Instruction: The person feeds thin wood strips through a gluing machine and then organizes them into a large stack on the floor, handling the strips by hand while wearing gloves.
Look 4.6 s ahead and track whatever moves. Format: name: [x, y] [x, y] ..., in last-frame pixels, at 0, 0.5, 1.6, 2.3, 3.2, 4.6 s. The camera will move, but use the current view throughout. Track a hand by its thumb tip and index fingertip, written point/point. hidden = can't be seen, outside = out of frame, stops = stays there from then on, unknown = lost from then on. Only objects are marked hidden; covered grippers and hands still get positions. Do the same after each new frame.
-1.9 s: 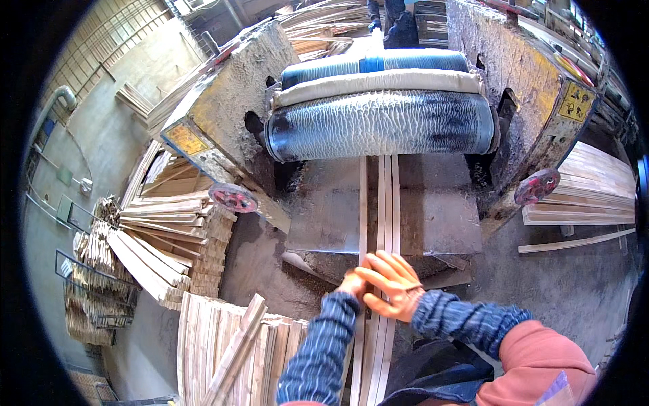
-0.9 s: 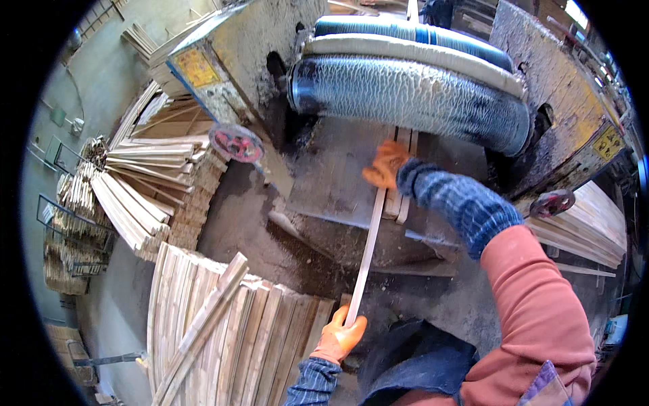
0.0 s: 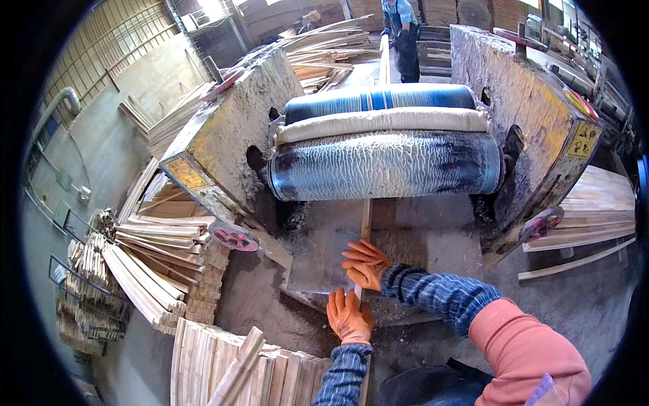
single long thin wood strip: [365, 228] [358, 215] hidden hidden hidden hidden
left hand: [365, 305]/[352, 292] [361, 231]/[353, 224] [367, 290]/[359, 275] [356, 344]/[347, 330] [417, 295]/[410, 293] [517, 365]/[508, 374]
right hand: [351, 274]/[347, 265] [410, 273]/[412, 250] [409, 275]/[410, 253] [406, 269]/[407, 248] [574, 271]/[577, 263] [550, 233]/[544, 231]

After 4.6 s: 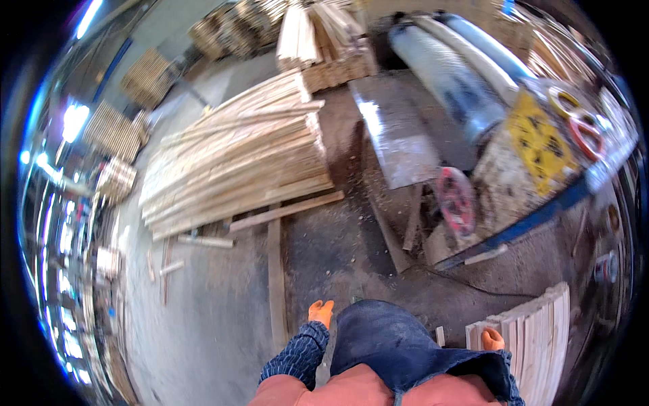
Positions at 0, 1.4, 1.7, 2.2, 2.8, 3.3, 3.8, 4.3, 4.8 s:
short pale finger-jointed wood piece: [170, 268] [170, 268] [170, 268] [170, 268] [173, 266] [168, 261] [156, 233] [136, 201] [115, 194]
medium pale finger-jointed wood strip: [206, 242] [206, 242] [206, 242] [206, 242] [202, 240] [190, 250] [170, 219] [150, 164] [118, 163]
left hand: [332, 303]/[324, 302] [184, 258]/[186, 261] [190, 299]/[194, 302] [177, 267]/[178, 270] [183, 266]/[182, 259] [174, 261]/[176, 260] [157, 238]/[158, 233] [144, 205]/[143, 201] [122, 196]/[122, 190]
right hand: [482, 333]/[484, 328] [269, 220]/[273, 223] [226, 193]/[230, 194] [212, 243]/[217, 242] [211, 247]/[211, 235] [196, 245]/[199, 245] [171, 215]/[179, 214] [141, 164]/[140, 154] [123, 169]/[128, 159]

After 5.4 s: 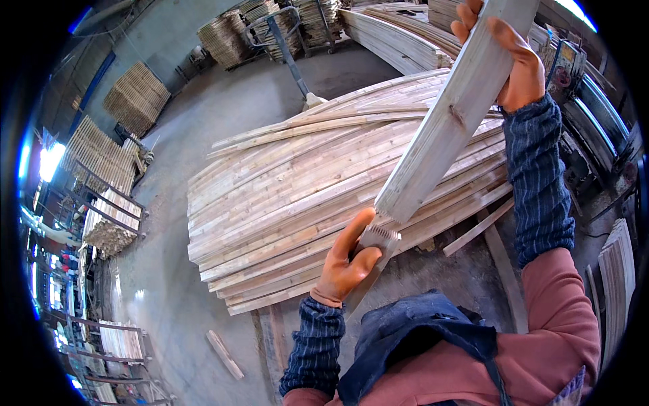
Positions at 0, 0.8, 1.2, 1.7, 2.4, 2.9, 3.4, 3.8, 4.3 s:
short pale finger-jointed wood piece: [373, 264] [374, 293] [365, 300] [366, 307] [368, 306] [355, 284] [325, 283] [353, 287] [336, 310]
medium pale finger-jointed wood strip: [469, 91] [475, 132] [450, 131] [449, 137] [451, 139] [421, 180] [413, 220] [435, 258] [459, 243]
left hand: [378, 256]/[367, 212] [378, 290]/[387, 246] [373, 282]/[363, 237] [370, 285]/[369, 243] [371, 283]/[370, 245] [377, 284]/[373, 265] [383, 273]/[382, 263] [389, 290]/[389, 285] [379, 309]/[378, 306]
right hand: [497, 29]/[470, 4] [529, 29]/outside [488, 19]/[461, 12] [482, 27]/[457, 17] [491, 46]/[468, 18] [422, 130]/[414, 96] [421, 194]/[413, 149] [396, 266]/[397, 256] [513, 185]/[507, 186]

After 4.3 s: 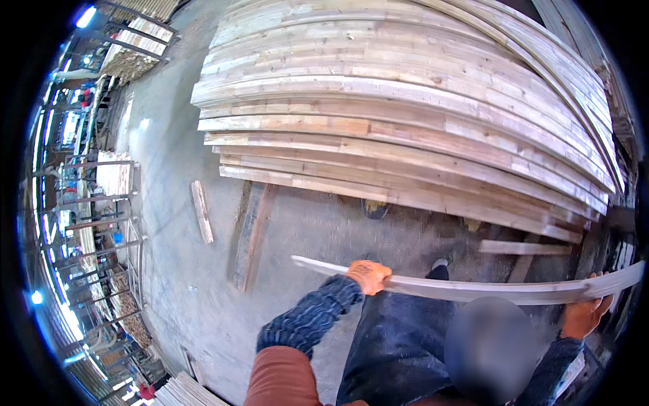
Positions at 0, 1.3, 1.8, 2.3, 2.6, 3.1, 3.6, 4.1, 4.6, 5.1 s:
short pale finger-jointed wood piece: [335, 269] [291, 182] [292, 182] [298, 182] [297, 180] [299, 179] [314, 181] [374, 186] [408, 197] [398, 183]
medium pale finger-jointed wood strip: [512, 293] [412, 215] [420, 219] [425, 221] [425, 222] [424, 226] [430, 221] [434, 224] [448, 216] [446, 216]
medium reddish wood strip: [526, 248] [526, 248] [526, 248] [526, 248] [526, 248] [526, 248] [526, 248] [509, 256] [531, 270] [528, 233]
left hand: [384, 286]/[385, 279] [332, 185]/[326, 194] [316, 187]/[320, 190] [325, 187]/[322, 188] [317, 183]/[323, 190] [319, 180]/[324, 188] [343, 183]/[344, 194] [396, 196]/[391, 182] [449, 228]/[459, 209] [451, 229]/[460, 211]
right hand: [590, 294]/[586, 283] [434, 214]/[424, 220] [464, 221]/[467, 226] [477, 221]/[467, 216] [470, 221]/[459, 214] [458, 228]/[450, 223] [471, 225]/[474, 230] [498, 249]/[501, 267] [506, 280]/[501, 288] [510, 233]/[501, 239]

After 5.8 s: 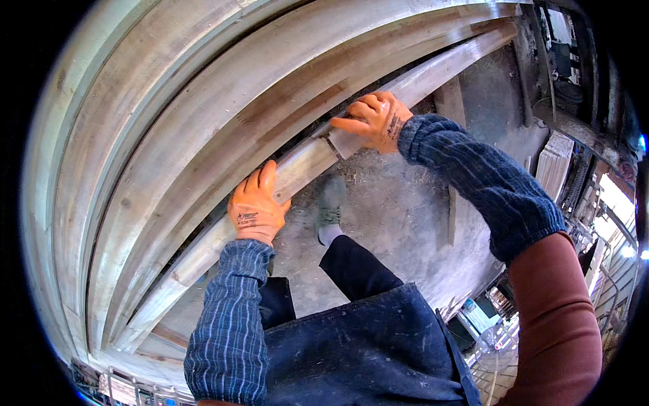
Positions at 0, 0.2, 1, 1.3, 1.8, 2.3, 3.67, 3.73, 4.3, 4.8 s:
short pale finger-jointed wood piece: [150, 313] [148, 313] [155, 307] [154, 307] [156, 305] [154, 308] [132, 325] [132, 328] [140, 323] [141, 329]
medium pale finger-jointed wood strip: [253, 208] [255, 207] [257, 203] [257, 205] [259, 203] [257, 204] [240, 228] [239, 229] [283, 230] [253, 241]
medium reddish wood strip: [426, 79] [430, 76] [434, 80] [436, 80] [432, 80] [426, 77] [432, 86] [429, 84] [429, 87] [400, 89]
left hand: [286, 202]/[271, 161] [287, 202]/[273, 161] [287, 203]/[273, 161] [286, 203]/[272, 162] [286, 203]/[273, 160] [288, 202]/[274, 160] [150, 295]/[165, 288] [147, 287]/[164, 286] [156, 297]/[170, 287] [151, 300]/[168, 295]
right hand: [367, 141]/[334, 120] [367, 136]/[346, 117] [353, 128]/[336, 125] [351, 129]/[335, 124] [350, 129]/[336, 123] [350, 130]/[339, 122] [411, 90]/[394, 90] [411, 89]/[395, 90] [400, 95]/[394, 101] [330, 131]/[371, 130]

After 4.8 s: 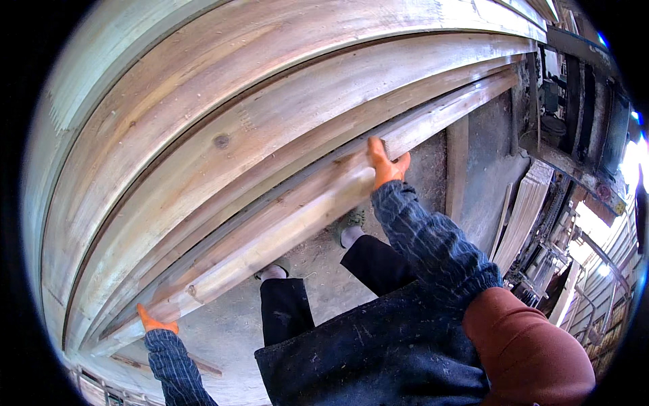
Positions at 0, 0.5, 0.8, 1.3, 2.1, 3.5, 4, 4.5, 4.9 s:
short pale finger-jointed wood piece: [124, 335] [132, 335] [130, 333] [170, 326] [181, 317] [184, 321] [157, 327] [149, 330] [155, 334]
medium pale finger-jointed wood strip: [274, 242] [270, 225] [273, 223] [295, 208] [302, 201] [301, 203] [297, 212] [294, 215] [300, 221]
medium reddish wood strip: [446, 112] [455, 107] [459, 109] [443, 109] [446, 112] [448, 112] [456, 111] stops
left hand: [136, 302]/[154, 297] [142, 302]/[159, 290] [163, 289]/[146, 287] [310, 219]/[308, 172] [309, 219]/[311, 172] [307, 218]/[303, 174] [293, 234]/[271, 192] [296, 235]/[272, 192] [300, 245]/[275, 202]
right hand: [373, 138]/[399, 144] [384, 127]/[399, 138] [358, 141]/[384, 148] [385, 125]/[413, 128] [408, 124]/[404, 125] [384, 125]/[412, 126] [402, 126]/[381, 129] [341, 174]/[307, 174] [343, 188]/[308, 186]

